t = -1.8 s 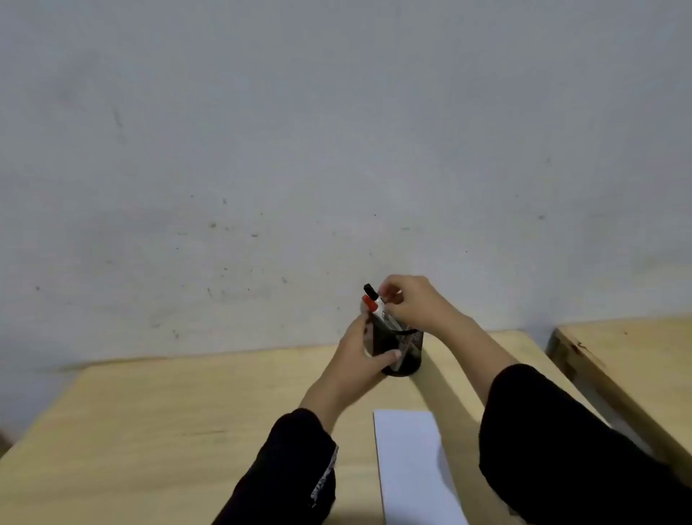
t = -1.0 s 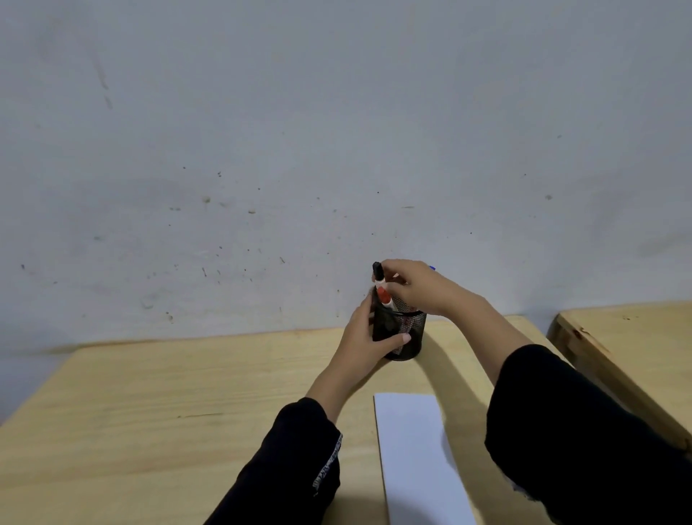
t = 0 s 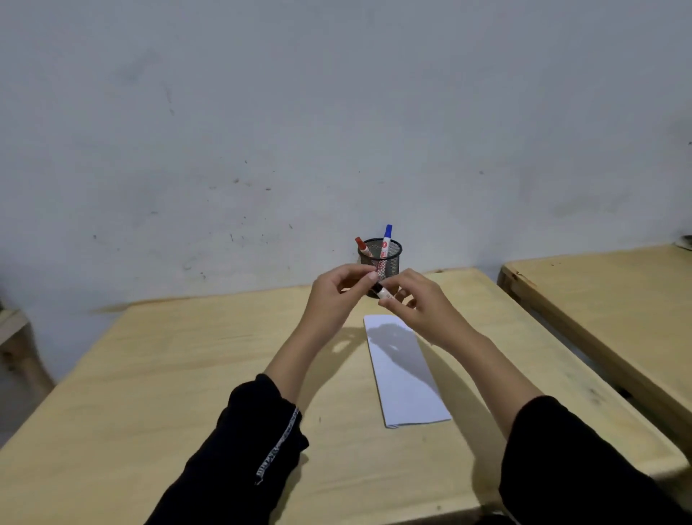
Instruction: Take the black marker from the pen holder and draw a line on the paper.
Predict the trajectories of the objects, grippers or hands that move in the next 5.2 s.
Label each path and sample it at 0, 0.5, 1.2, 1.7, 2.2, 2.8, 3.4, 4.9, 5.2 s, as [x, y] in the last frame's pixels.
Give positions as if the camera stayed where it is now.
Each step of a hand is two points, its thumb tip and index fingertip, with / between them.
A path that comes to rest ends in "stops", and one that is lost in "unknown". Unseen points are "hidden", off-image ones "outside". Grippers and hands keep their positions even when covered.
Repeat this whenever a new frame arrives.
black marker: [386, 297] [386, 294] [419, 281] [423, 291] [430, 285] [394, 290] [390, 290] [442, 297] [425, 299]
black marker cap: [377, 288] [340, 294] [319, 321] [318, 331] [319, 336] [319, 336] [319, 336] [323, 329] [361, 312]
left hand: [373, 278]/[376, 273] [333, 290]/[337, 287] [317, 311]/[319, 323] [331, 329]/[321, 336] [383, 353]/[375, 355] [382, 356]/[377, 331] [383, 356]/[377, 331] [327, 328]/[332, 331] [358, 312]/[360, 307]
right hand: [379, 298]/[375, 292] [399, 297]/[398, 290] [386, 283]/[387, 278] [395, 291]/[394, 290] [392, 283]/[400, 281] [371, 304]/[377, 305] [371, 305]/[376, 305] [408, 295]/[409, 293] [391, 300]/[393, 298]

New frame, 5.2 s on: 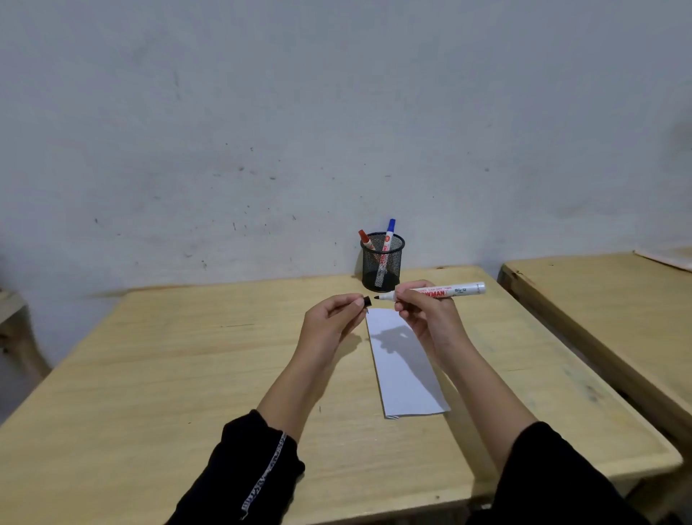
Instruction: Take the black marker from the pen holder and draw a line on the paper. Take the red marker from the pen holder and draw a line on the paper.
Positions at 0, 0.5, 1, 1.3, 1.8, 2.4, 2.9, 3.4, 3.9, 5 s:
black marker: [431, 291] [425, 289] [405, 282] [390, 254] [418, 210] [387, 234] [382, 240] [388, 253] stops
red marker: [375, 253] [375, 253] [375, 253] [375, 253] [375, 253] [375, 253] [375, 253] [371, 251] [375, 223] [398, 284]
black marker cap: [367, 302] [377, 303] [359, 284] [364, 231] [436, 185] [389, 213] [381, 224] [389, 229] stops
red marker cap: [364, 236] [364, 236] [364, 236] [364, 236] [364, 236] [364, 236] [364, 236] [368, 237] [382, 202] [387, 255]
left hand: [362, 303]/[364, 298] [372, 305]/[377, 298] [355, 286]/[356, 279] [362, 227]/[359, 220] [366, 261]/[350, 251] [390, 267]/[376, 252] [389, 266]/[376, 250] [387, 267]/[373, 252] [385, 269]/[372, 256] [386, 250]/[394, 244]
right hand: [395, 292]/[398, 290] [388, 293]/[391, 293] [403, 278]/[397, 277] [396, 269]/[395, 262] [401, 221]/[408, 213] [383, 240]/[389, 237] [371, 238]/[380, 235] [364, 247]/[366, 239] [371, 215]/[373, 209] [377, 266]/[376, 260]

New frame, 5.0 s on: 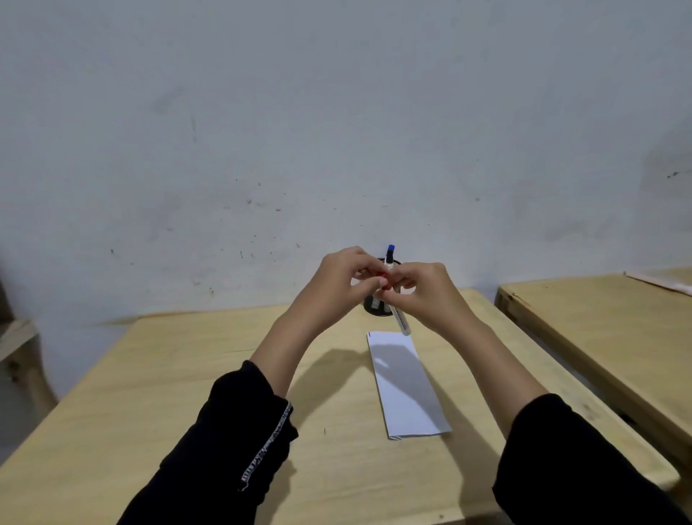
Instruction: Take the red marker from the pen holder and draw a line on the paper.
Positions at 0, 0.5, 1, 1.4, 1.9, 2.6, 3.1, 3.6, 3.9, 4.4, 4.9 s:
red marker: [397, 307] [391, 289] [417, 298] [413, 296] [411, 285] [416, 302] [406, 295] [402, 307] [397, 307] stops
red marker cap: [385, 280] [348, 278] [372, 300] [370, 300] [352, 294] [333, 334] stops
left hand: [384, 276]/[392, 270] [341, 276]/[344, 271] [365, 298]/[369, 295] [366, 299]/[375, 296] [345, 297]/[356, 298] [338, 338]/[332, 336] [380, 357]/[377, 342] stops
right hand: [376, 291]/[376, 285] [403, 301]/[399, 292] [399, 291]/[399, 292] [399, 287]/[397, 291] [395, 288]/[392, 285] [404, 302]/[401, 303] [382, 304]/[391, 300] [385, 316]/[390, 313] [380, 317]/[384, 313] stops

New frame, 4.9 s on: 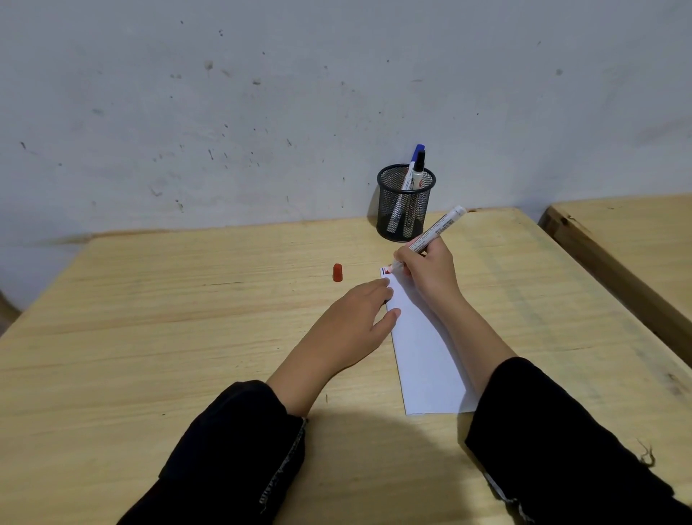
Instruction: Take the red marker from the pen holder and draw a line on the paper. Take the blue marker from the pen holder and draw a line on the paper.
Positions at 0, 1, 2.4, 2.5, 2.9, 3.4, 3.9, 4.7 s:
red marker: [427, 238] [489, 219] [487, 249] [487, 253] [454, 228] [433, 204] [471, 129] [428, 173]
red marker cap: [337, 272] hidden [410, 262] [411, 263] [385, 217] [426, 158] [506, 99] [440, 151]
left hand: [399, 306]/[394, 286] [380, 285]/[383, 265] [406, 265]/[408, 255] [407, 265]/[408, 256] [375, 216]/[373, 204] [429, 137]/[432, 134] [408, 214]/[394, 201] [420, 211]/[402, 193]
right hand: [399, 249]/[402, 245] [448, 216]/[448, 217] [431, 253]/[432, 248] [431, 255]/[433, 248] [453, 232]/[457, 218] [417, 215]/[420, 208] [453, 140]/[466, 126] [425, 166]/[432, 165]

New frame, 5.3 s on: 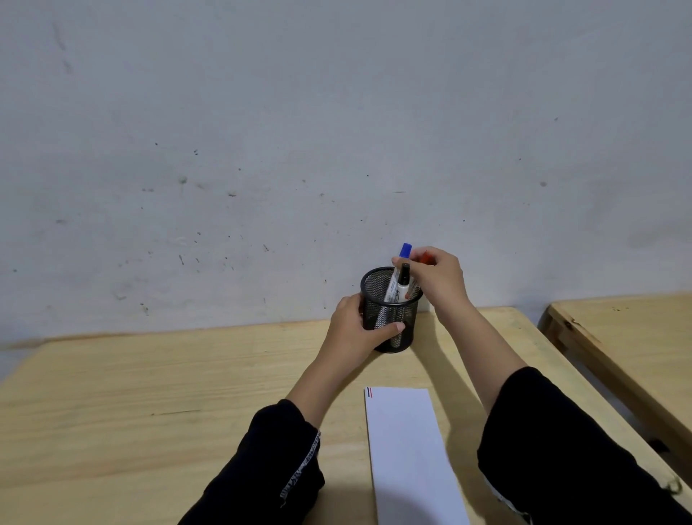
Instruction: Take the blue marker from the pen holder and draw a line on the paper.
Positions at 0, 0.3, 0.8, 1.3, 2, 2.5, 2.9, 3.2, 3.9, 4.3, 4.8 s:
blue marker: [393, 286] [419, 252] [444, 309] [395, 422] [384, 409] [400, 418] [436, 431] [428, 420] [483, 407] [475, 405] [455, 364]
blue marker cap: [405, 250] [431, 220] [448, 269] [388, 443] [325, 414] [300, 436] [341, 447] [334, 438] [304, 421] [311, 420] [313, 425]
left hand: [408, 323]/[389, 299] [404, 323]/[385, 308] [379, 296]/[382, 293] [375, 398]/[374, 401] [318, 381]/[325, 379] [292, 411]/[299, 408] [338, 428]/[345, 409] [326, 414]/[340, 406] [310, 424]/[309, 425] [321, 419]/[308, 395] [403, 490]/[385, 417]
right hand: [392, 257]/[401, 260] [420, 229]/[427, 224] [429, 274]/[441, 261] [383, 420]/[375, 404] [381, 413]/[377, 392] [412, 418]/[429, 410] [383, 405]/[383, 407] [379, 401]/[377, 405] [424, 398]/[421, 397] [418, 402]/[416, 400] [408, 361]/[408, 366]

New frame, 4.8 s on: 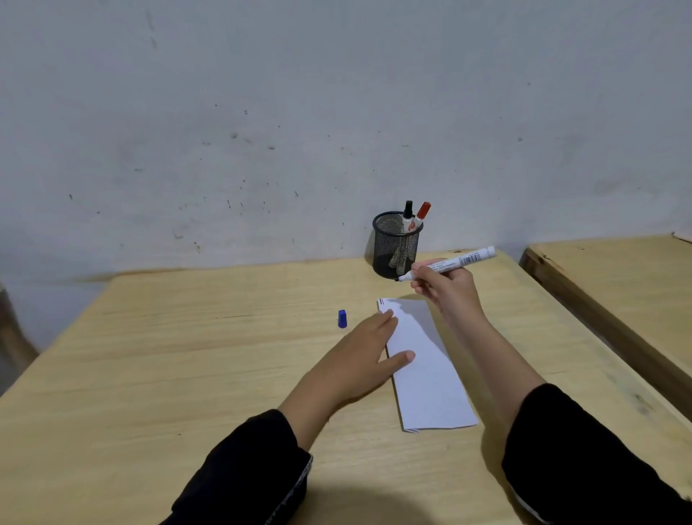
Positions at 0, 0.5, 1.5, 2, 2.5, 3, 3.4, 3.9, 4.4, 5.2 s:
blue marker: [448, 265] [424, 276] [420, 275] [429, 274] [453, 269] [472, 282] [469, 284] [457, 287] [438, 280] [411, 229]
blue marker cap: [342, 318] [342, 318] [342, 318] [342, 318] [342, 318] [344, 316] [381, 289] [399, 292] [381, 269] [423, 192]
left hand: [410, 350]/[396, 313] [409, 355]/[395, 318] [411, 355]/[396, 318] [409, 355]/[396, 318] [413, 353]/[397, 313] [339, 318]/[344, 322] [369, 293]/[380, 290] [388, 293]/[398, 290] [370, 268]/[380, 266] [409, 181]/[412, 194]
right hand: [414, 267]/[413, 270] [399, 282]/[399, 284] [395, 286]/[393, 287] [401, 282]/[403, 283] [420, 268]/[420, 269] [433, 281]/[432, 281] [426, 281]/[427, 282] [417, 283]/[418, 284] [420, 274]/[417, 269] [403, 241]/[402, 232]

